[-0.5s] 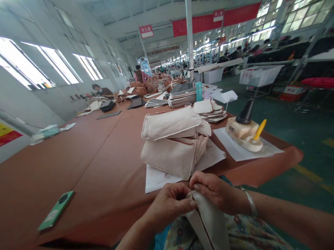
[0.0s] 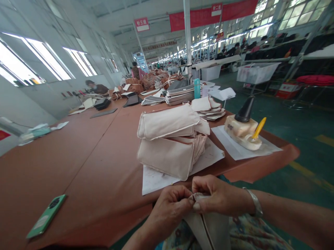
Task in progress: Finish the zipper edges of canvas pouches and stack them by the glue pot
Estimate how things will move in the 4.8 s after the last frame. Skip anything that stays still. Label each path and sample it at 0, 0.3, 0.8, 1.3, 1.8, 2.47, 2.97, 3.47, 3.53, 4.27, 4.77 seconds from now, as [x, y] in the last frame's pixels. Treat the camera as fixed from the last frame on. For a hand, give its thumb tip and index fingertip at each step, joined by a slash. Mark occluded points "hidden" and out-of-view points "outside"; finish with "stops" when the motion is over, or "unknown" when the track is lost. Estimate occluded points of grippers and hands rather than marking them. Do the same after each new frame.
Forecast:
beige canvas pouch: [208, 226] [207, 224] [209, 229] [215, 228] [219, 230] [222, 228] [225, 228] [243, 231] [239, 228] [203, 248] [210, 236]
left hand: [196, 204]/[197, 208] [199, 199]/[197, 208] [203, 204]/[200, 208] [209, 203]/[205, 212] [210, 209]/[206, 218] [195, 191]/[207, 216] [213, 215]/[213, 218] [207, 234]/[192, 237] [204, 226]/[195, 234] [194, 236]/[186, 225] [207, 208]/[196, 206]
right hand: [197, 210]/[198, 200] [198, 197]/[199, 200] [206, 203]/[200, 208] [214, 199]/[208, 200] [218, 212]/[221, 215] [216, 211]/[218, 211] [224, 209]/[221, 210] [241, 181]/[241, 185] [236, 182]/[234, 182] [204, 215]/[194, 194] [205, 199]/[209, 204]

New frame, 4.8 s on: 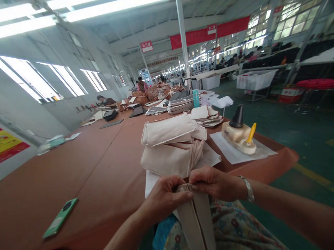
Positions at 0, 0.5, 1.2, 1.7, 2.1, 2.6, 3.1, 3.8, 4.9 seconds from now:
beige canvas pouch: [195, 219] [205, 215] [209, 217] [208, 218] [208, 219] [209, 223] [206, 221] [204, 216] [211, 220]
left hand: [194, 197]/[186, 197] [196, 190]/[195, 197] [196, 193]/[197, 194] [197, 190]/[194, 197] [199, 193]/[194, 198] [201, 198]/[196, 201] [203, 195]/[197, 201] [200, 196]/[195, 201] [202, 204]/[191, 212]
right hand: [193, 191]/[197, 195] [195, 182]/[198, 189] [198, 188]/[195, 188] [198, 189]/[195, 189] [199, 190]/[195, 190] [203, 196]/[200, 199] [214, 203]/[207, 201] [211, 195]/[211, 199] [207, 197]/[213, 204]

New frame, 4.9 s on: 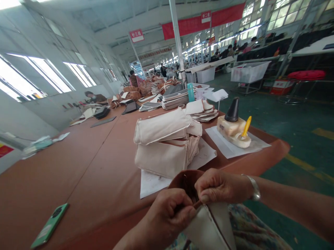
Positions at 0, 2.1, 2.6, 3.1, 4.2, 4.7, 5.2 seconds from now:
beige canvas pouch: [208, 222] [197, 105] stops
beige canvas pouch: [162, 126] [162, 125] [169, 126] hidden [191, 224] [194, 215] [195, 219]
left hand: [198, 211]/[186, 220] [166, 136]/[169, 135] [150, 123]/[144, 114] unknown
right hand: [203, 203]/[209, 207] [186, 123]/[186, 122] [167, 128]/[165, 126] [193, 203]/[177, 200] [182, 202]/[186, 202] [188, 194]/[190, 194] [196, 201]/[190, 205]

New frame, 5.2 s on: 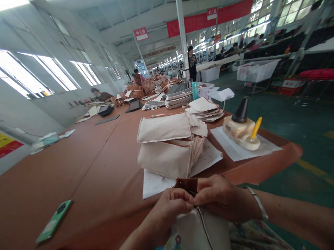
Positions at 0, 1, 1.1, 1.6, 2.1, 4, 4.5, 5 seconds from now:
beige canvas pouch: [201, 226] [206, 226] [206, 230] [207, 224] [212, 231] hidden [210, 233] [205, 215]
left hand: [196, 206]/[195, 208] [199, 203]/[193, 209] [200, 207]/[192, 209] [186, 204]/[190, 208] [187, 208]/[194, 212] unknown
right hand: [204, 209]/[197, 212] [199, 206]/[201, 208] [199, 208]/[202, 210] [197, 201]/[196, 207] [198, 207]/[199, 213] unknown

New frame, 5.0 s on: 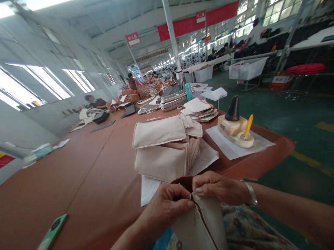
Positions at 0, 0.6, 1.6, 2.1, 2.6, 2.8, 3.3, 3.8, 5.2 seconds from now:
beige canvas pouch: [200, 221] [199, 225] [204, 223] [203, 226] [206, 232] [207, 235] [209, 230] [211, 233] [204, 232]
left hand: [196, 205]/[194, 207] [190, 204]/[189, 209] [181, 195]/[184, 203] [199, 201]/[194, 210] [198, 208]/[199, 216] [201, 210]/[198, 217] [197, 211]/[192, 222] [200, 217]/[195, 226] [192, 226]/[191, 220]
right hand: [196, 194]/[202, 201] [196, 200]/[191, 199] [195, 200]/[193, 204] [196, 198]/[193, 198] [203, 208]/[200, 214] [204, 209]/[203, 208] [207, 190]/[202, 202] [216, 215]/[210, 219] [199, 206]/[202, 209]

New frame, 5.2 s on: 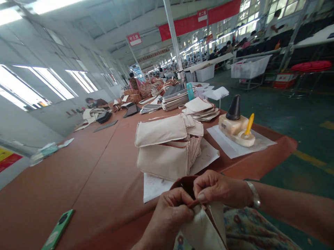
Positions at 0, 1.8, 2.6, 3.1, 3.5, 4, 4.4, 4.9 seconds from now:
beige canvas pouch: [204, 224] [184, 84] [197, 103] stops
beige canvas pouch: [162, 161] [162, 161] [161, 168] [199, 225] [199, 228] [196, 226] [197, 221] [202, 222]
left hand: [192, 219]/[191, 213] [172, 166]/[176, 155] [174, 165]/[173, 166] [179, 214]/[178, 198] [185, 226]/[180, 212] [180, 205]/[181, 208] [185, 206]/[185, 209] [195, 211]/[191, 212]
right hand: [199, 200]/[202, 203] [196, 78]/[202, 77] [178, 143]/[173, 143] [172, 198]/[154, 196] [189, 217]/[187, 205] [193, 199]/[193, 200] [195, 196]/[197, 201] [195, 193]/[200, 201]

